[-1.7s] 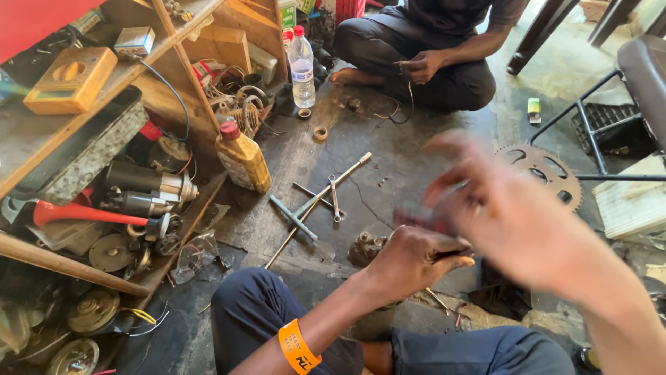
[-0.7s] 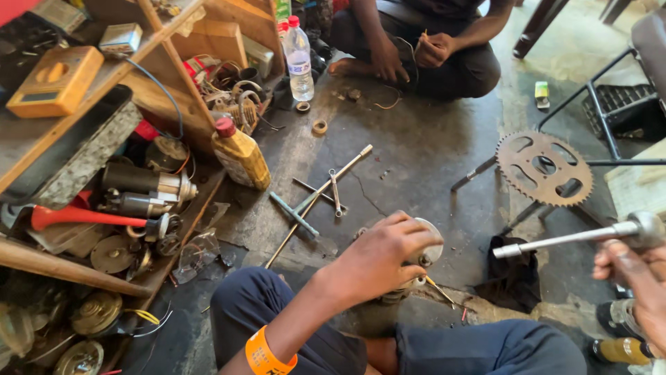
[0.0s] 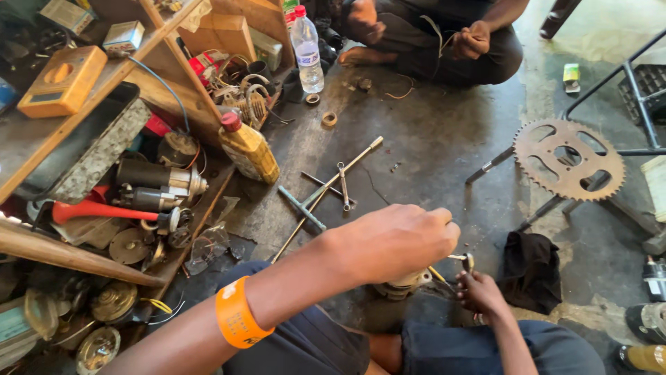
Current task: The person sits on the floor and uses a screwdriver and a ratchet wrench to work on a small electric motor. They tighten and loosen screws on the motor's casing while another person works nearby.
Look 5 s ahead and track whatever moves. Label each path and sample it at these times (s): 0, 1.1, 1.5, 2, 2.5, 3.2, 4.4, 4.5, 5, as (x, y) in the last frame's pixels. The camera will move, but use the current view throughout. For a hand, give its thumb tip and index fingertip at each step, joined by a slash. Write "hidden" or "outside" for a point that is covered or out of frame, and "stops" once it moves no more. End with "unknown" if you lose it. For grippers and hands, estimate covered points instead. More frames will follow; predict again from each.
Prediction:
ratchet wrench with red and black handle and extension: (468, 267) (466, 277) (467, 278) (476, 288) (465, 268) (542, 197) (444, 190) (439, 195) (425, 206)
grey metal starter motor: (402, 276) (402, 276) (402, 276) (402, 276) (402, 276) (402, 276) (402, 276) (402, 276) (407, 249)
long thin dark bolt: hidden (336, 231) (338, 249) (328, 239) stops
left hand: (427, 249)/(429, 240) (311, 205)/(313, 210) (323, 235)/(318, 243) (273, 285)/(248, 267) (331, 347)/(338, 335) (436, 201)/(448, 180) (433, 216)/(443, 197) (436, 216)/(444, 200) (423, 283)/(409, 218)
right hand: (463, 272)/(458, 281) (457, 285)/(459, 297) (460, 285)/(463, 293) (541, 343)/(571, 329) (451, 271)/(467, 262) (520, 205)/(523, 203) (426, 186)/(452, 187) (428, 184)/(452, 183) (433, 187)/(461, 182)

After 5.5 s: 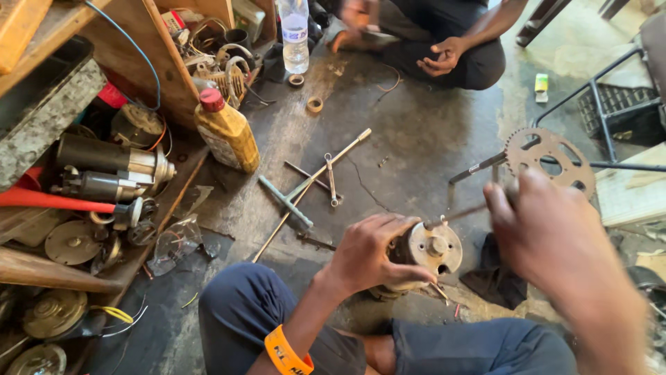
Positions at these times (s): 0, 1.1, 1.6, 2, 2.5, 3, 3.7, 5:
ratchet wrench with red and black handle and extension: (479, 208) (490, 198) (460, 217) (492, 181) (483, 210) (465, 207) (491, 205) (448, 237)
grey metal starter motor: (419, 257) (414, 257) (416, 259) (412, 252) (412, 258) (414, 250) (414, 256) (414, 273)
left hand: (433, 279)/(419, 221) (385, 274)/(406, 232) (386, 277)/(410, 236) (386, 269)/(409, 231) (385, 272)/(410, 233) (387, 263)/(407, 227) (388, 266)/(408, 233) (392, 280)/(413, 245)
right hand: (481, 188)/(509, 202) (445, 205)/(485, 205) (461, 234)/(483, 213) (450, 197)/(459, 201) (464, 231)/(466, 220) (434, 215)/(473, 202) (464, 220)/(473, 217) (496, 221)/(459, 214)

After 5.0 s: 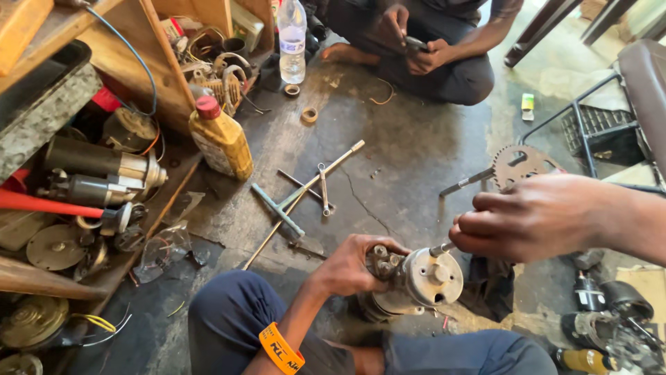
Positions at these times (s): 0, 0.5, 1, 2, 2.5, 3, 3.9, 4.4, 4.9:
ratchet wrench with red and black handle and extension: (447, 247) (505, 227) (516, 236) (497, 210) (499, 229) (526, 218) (507, 230) (509, 207) hidden
left hand: (391, 289)/(412, 254) (465, 262)/(480, 225) (472, 252)/(480, 246) (488, 248)/(499, 237) (476, 243)/(485, 232) (491, 246)/(490, 237) (478, 238)/(482, 231) (478, 237)/(489, 224) (481, 240)/(486, 223)
right hand: (495, 232)/(459, 225) (493, 253)/(483, 220) (545, 249)/(509, 219) (480, 161)/(450, 145) (447, 333)/(451, 298) (593, 230)/(593, 213) (485, 334)/(489, 307) (577, 196)/(559, 172) (394, 230)/(408, 220)

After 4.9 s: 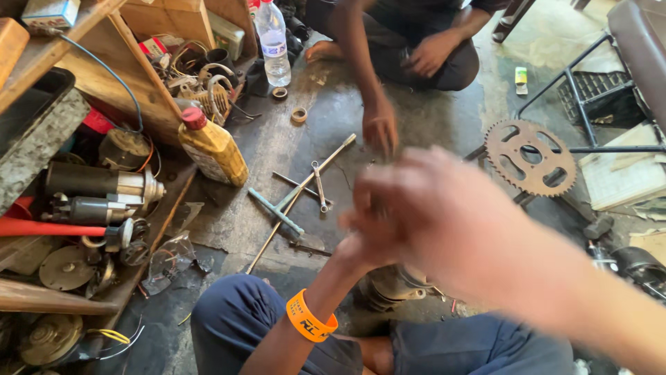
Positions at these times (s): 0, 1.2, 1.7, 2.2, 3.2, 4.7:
ratchet wrench with red and black handle and extension: hidden (488, 188) (485, 205) (471, 189) (480, 189) (396, 172)
left hand: (457, 227)/(460, 209) (436, 213)/(451, 198) (453, 222)/(454, 210) (463, 231)/(457, 217) (460, 232)/(448, 223) (452, 242)/(459, 217)
right hand: (366, 225)/(381, 213) (357, 214)/(380, 201) (538, 255)/(564, 228) (460, 126)/(447, 110) (530, 174)/(529, 155) (395, 192)/(387, 150)

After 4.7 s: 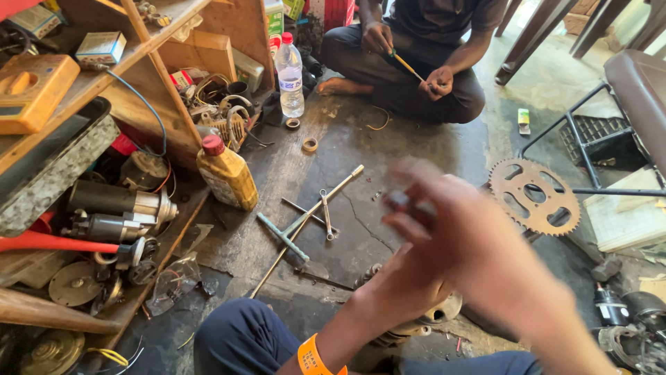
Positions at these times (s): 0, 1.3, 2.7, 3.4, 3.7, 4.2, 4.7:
ratchet wrench with red and black handle and extension: (406, 206) (470, 225) (484, 241) (493, 248) (497, 251) (404, 222) (502, 254)
left hand: (459, 277)/(467, 253) (459, 259)/(455, 243) (462, 262)/(451, 253) (451, 278)/(459, 264) (467, 266)/(456, 261) (453, 272)/(453, 258) (467, 272)/(450, 266)
right hand: (404, 226)/(398, 186) (414, 299)/(421, 274) (520, 271)/(544, 233) (417, 280)/(417, 227) (539, 270)/(550, 230) (420, 222)/(423, 192) (540, 274)/(565, 224)

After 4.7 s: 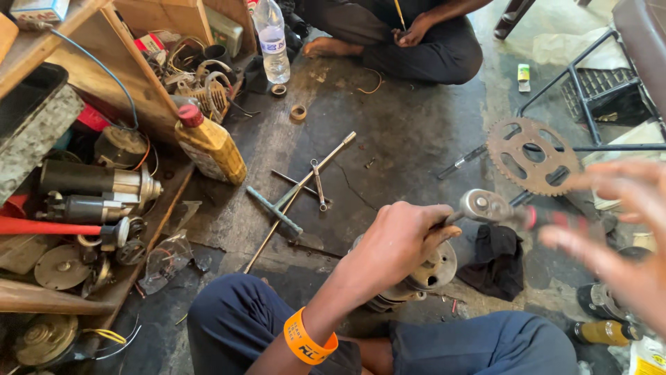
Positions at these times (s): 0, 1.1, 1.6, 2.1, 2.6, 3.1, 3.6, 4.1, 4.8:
ratchet wrench with red and black handle and extension: (495, 209) (476, 192) (416, 204) (501, 193) (419, 173) (483, 191) (418, 195) (447, 184) (471, 182)
left hand: (458, 230)/(441, 226) (448, 233)/(434, 226) (440, 247)/(446, 237) (451, 232)/(439, 221) (443, 236)/(439, 227) (444, 231)/(433, 223) (437, 236)/(437, 225) (425, 239)/(427, 227) (444, 229)/(428, 224)
right hand: (537, 228)/(565, 172) (549, 214)/(557, 170) (385, 206)/(382, 177) (587, 225)/(591, 190) (422, 161)/(398, 144) (562, 233)/(566, 193) (406, 134)/(401, 103) (458, 276)/(423, 257) (539, 198)/(550, 157)

